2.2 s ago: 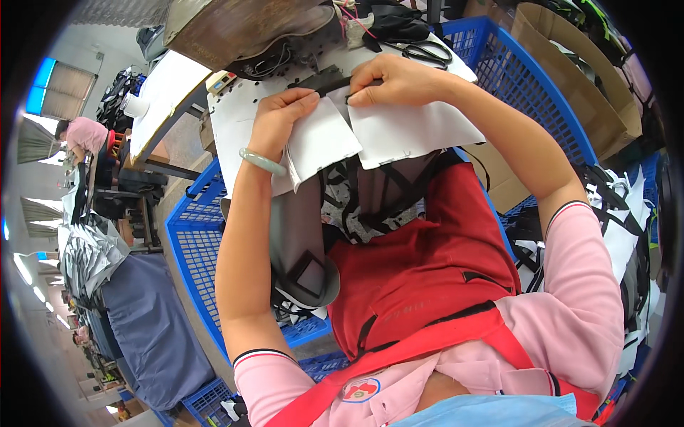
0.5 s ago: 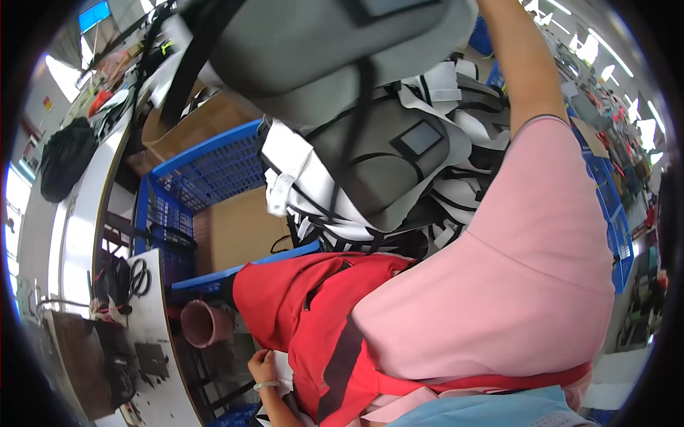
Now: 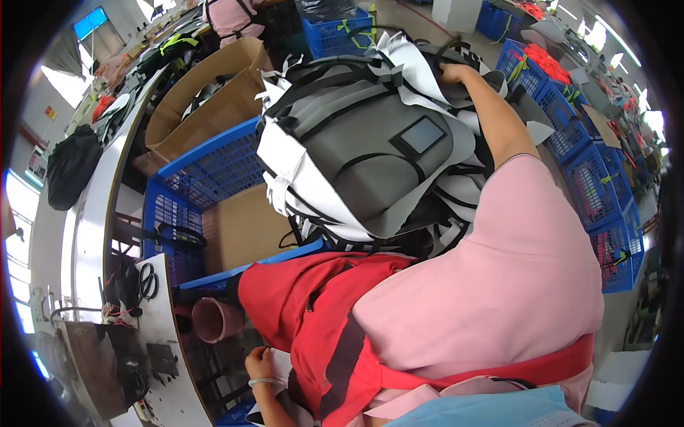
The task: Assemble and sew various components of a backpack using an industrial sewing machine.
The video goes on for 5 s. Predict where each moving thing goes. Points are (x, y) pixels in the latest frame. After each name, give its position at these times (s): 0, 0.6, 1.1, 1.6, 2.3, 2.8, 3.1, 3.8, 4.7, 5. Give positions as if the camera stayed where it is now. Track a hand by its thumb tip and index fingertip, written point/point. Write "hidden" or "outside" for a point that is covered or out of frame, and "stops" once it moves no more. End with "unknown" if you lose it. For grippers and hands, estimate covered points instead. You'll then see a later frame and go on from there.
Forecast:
gray backpack panel with white edges: (358, 96) (271, 151) stops
gray backpack panel with white edges: (280, 379) (254, 394) (296, 410) (267, 380) (240, 406) (216, 367) (206, 353) (199, 336) (240, 333) (265, 347)
gray backpack panel with white edges: hidden hidden outside outside outside outside (209, 412) (214, 397) (276, 413) (274, 399)
left hand: (268, 349)/(266, 347) (248, 337)/(250, 338) (317, 365)/(315, 357) (288, 412)/(278, 416) (255, 407)/(254, 407) (165, 402)/(166, 397) (163, 380)/(166, 375) (150, 366)/(154, 359) (215, 334)/(215, 336) (227, 328)/(226, 330)
right hand: (441, 81)/(439, 64) (203, 245)/(179, 256) (296, 373)/(292, 379) (234, 360)/(231, 378) (249, 388)/(225, 403) (185, 386)/(177, 384) (163, 368)/(171, 365) (149, 354)/(156, 352) (279, 390)/(254, 406) (303, 405)/(297, 422)

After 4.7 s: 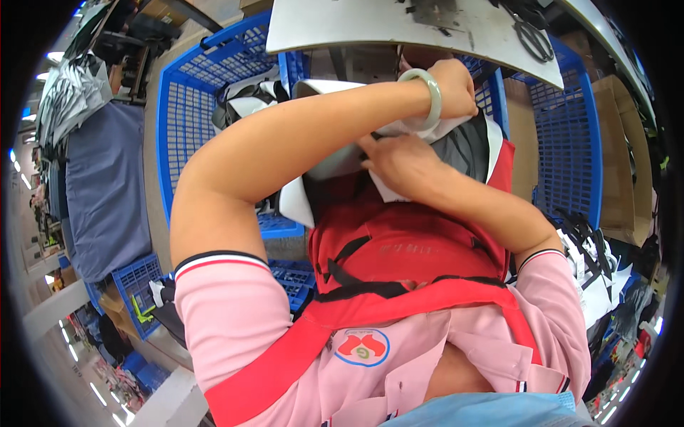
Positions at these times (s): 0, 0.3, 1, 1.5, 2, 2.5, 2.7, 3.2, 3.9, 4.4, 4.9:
gray backpack panel with white edges: (465, 149) (437, 173) (438, 160) (440, 166) (406, 147) (403, 188) (416, 191) (411, 201) (469, 178) (499, 165) (525, 190)
gray backpack panel with white edges: (337, 160) (353, 155) (344, 161) (322, 150) (269, 185) (304, 187) (325, 183) (307, 177) (408, 134) (479, 121) (456, 160)
gray backpack panel with white edges: hidden hidden hidden hidden hidden hidden hidden hidden (255, 172) (304, 207) (289, 173)
gray backpack panel with white edges: hidden hidden (257, 130) (253, 116) (202, 138) (239, 149) (238, 138) (180, 138) (165, 166) (159, 241) (263, 163)
left hand: (474, 117)/(465, 108) (466, 125)/(458, 118) (292, 138)/(283, 125) (243, 122)/(241, 133) (175, 146)/(176, 151) (219, 179)/(228, 166) (205, 178)/(210, 163) (105, 204)/(112, 187) (88, 221)/(93, 209) (62, 233)/(67, 225) (352, 167)/(352, 147)
right hand: (372, 171)/(350, 126) (339, 193)/(310, 178) (373, 190)/(377, 177) (386, 159)/(379, 152) (342, 191)/(339, 182) (381, 173)/(361, 167) (407, 172)/(388, 164) (406, 163)/(387, 156) (508, 134)/(496, 127) (557, 119)/(553, 109) (542, 129)/(531, 110)

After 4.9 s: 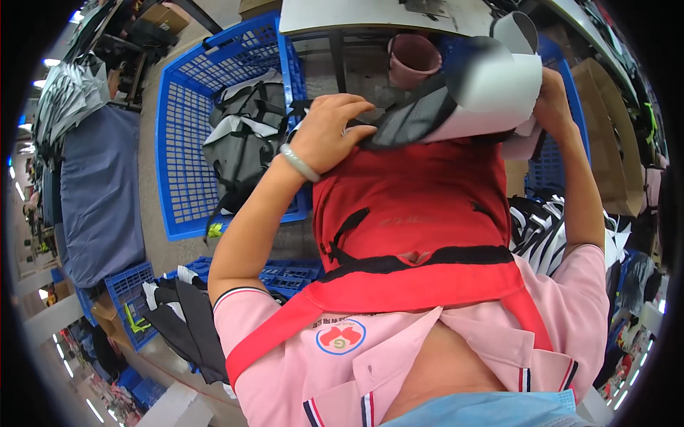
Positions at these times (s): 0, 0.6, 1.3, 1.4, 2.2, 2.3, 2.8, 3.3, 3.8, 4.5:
gray backpack panel with white edges: (518, 139) (479, 104) (540, 127) (537, 129) (487, 61) (486, 58) (483, 55) (479, 54) (527, 100) (601, 294)
gray backpack panel with white edges: (454, 107) (403, 79) (496, 93) (486, 86) (440, 56) (439, 53) (442, 51) (441, 52) (510, 82) (613, 292)
gray backpack panel with white edges: (299, 133) (314, 158) (439, 85) (420, 77) (382, 23) (381, 22) (384, 22) (377, 21) (367, 99) (393, 135)
left hand: (359, 126)/(358, 108) (331, 135)/(330, 137) (470, 44)/(467, 31) (448, 26)/(452, 15) outside outside outside outside (379, 68)/(384, 65) (417, 121)/(422, 115)
right hand: (524, 82)/(512, 67) (463, 93)/(464, 62) (535, 96)/(534, 79) (525, 84)/(524, 70) (470, 5)/(467, 6) outside/(470, 2) outside outside (533, 66)/(534, 57) (605, 360)/(602, 367)

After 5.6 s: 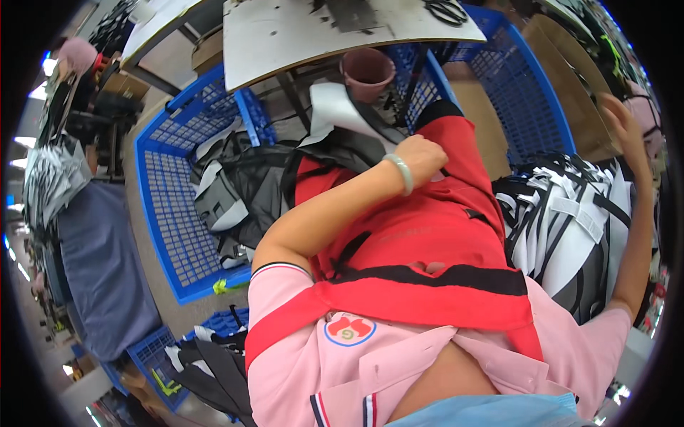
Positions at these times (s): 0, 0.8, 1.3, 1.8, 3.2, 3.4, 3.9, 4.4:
gray backpack panel with white edges: (347, 133) (392, 123) (514, 93) (478, 153) (432, 129) (438, 124) (433, 53) (423, 49)
gray backpack panel with white edges: (251, 192) (251, 192) (309, 214) (392, 216) (359, 189) (356, 144) (337, 70) (326, 75)
left hand: (431, 170)/(435, 166) (294, 159)/(293, 145) (411, 250)/(411, 243) (435, 145)/(434, 154) (400, 133)/(396, 142) (388, 88)/(387, 98) (369, 1)/(368, 3) (358, 2)/(357, 5)
right hand: (611, 119)/(607, 106) (448, 84)/(446, 87) unknown

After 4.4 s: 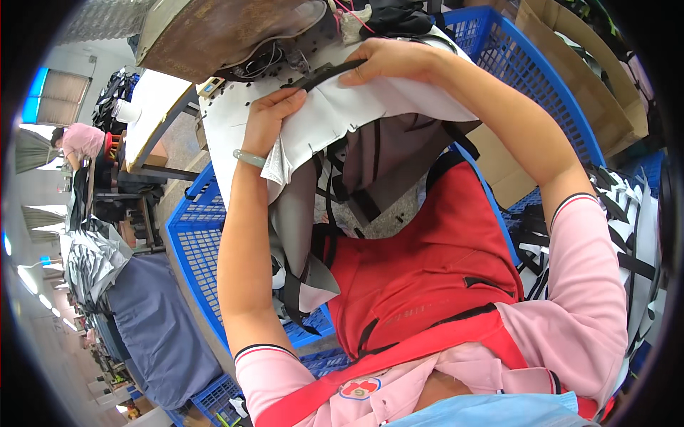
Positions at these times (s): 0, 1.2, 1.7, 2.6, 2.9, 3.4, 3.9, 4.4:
gray backpack panel with white edges: (395, 128) (436, 190) (413, 208) (421, 207) (404, 209) (439, 241) (435, 175) (417, 133)
gray backpack panel with white edges: (299, 203) (342, 276) (346, 240) (340, 249) (343, 235) (402, 259) (399, 215) (393, 168)
gray backpack panel with white edges: hidden hidden (260, 271) (285, 308) (296, 292) (322, 345) (299, 242) (302, 204)
left hand: (304, 94)/(307, 92) (373, 160)/(368, 150) (295, 238)/(304, 236) (311, 262)/(302, 255) (297, 247)/(296, 250) (342, 248)/(345, 237) (311, 146)/(313, 136) (306, 94)/(307, 91)
right hand: (343, 84)/(346, 73) (388, 254)/(385, 248) (421, 187)/(422, 182) (373, 249)/(371, 242) (382, 197)/(375, 187) (410, 218)/(404, 202) (379, 132)/(369, 104) (355, 86)/(363, 80)

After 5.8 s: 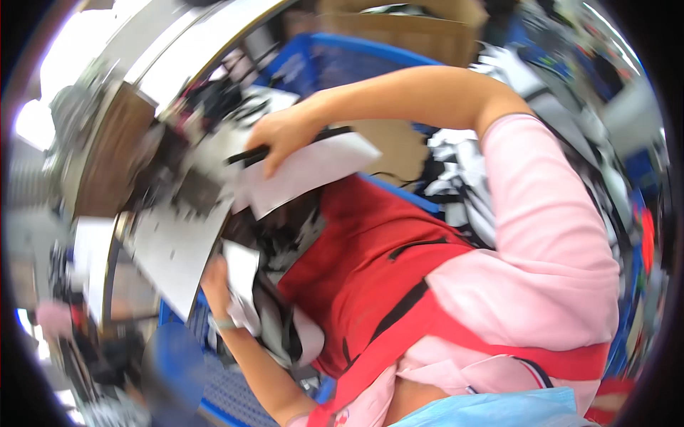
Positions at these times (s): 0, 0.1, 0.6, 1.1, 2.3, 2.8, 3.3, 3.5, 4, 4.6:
gray backpack panel with white edges: (305, 176) (300, 148) (539, 140) (509, 106) stops
gray backpack panel with white edges: (283, 203) (275, 177) (559, 129) (517, 106) stops
gray backpack panel with white edges: (267, 310) (298, 319) (298, 311) (301, 276) (243, 279) (243, 279) (243, 279) (243, 279) (323, 220) (291, 189)
gray backpack panel with white edges: hidden hidden hidden hidden (235, 349) (230, 343) (236, 342) (225, 344) (240, 359) (231, 284)
left hand: (225, 259)/(228, 257) (272, 268)/(274, 269) (290, 258)/(295, 264) (295, 224)/(293, 220) (241, 311)/(236, 306) (227, 304)/(224, 299) (241, 318)/(241, 317) (254, 314)/(252, 316) (216, 279)/(208, 271) (184, 201)/(186, 198)
right hand: (270, 172)/(256, 151) (263, 129)/(249, 102) (640, 108)/(636, 103) (478, 76)/(467, 58) (346, 276)/(335, 276) (350, 276)/(339, 275) (332, 281)/(319, 280) (280, 295)/(257, 295) (244, 234)/(223, 227) (202, 181)/(205, 178)

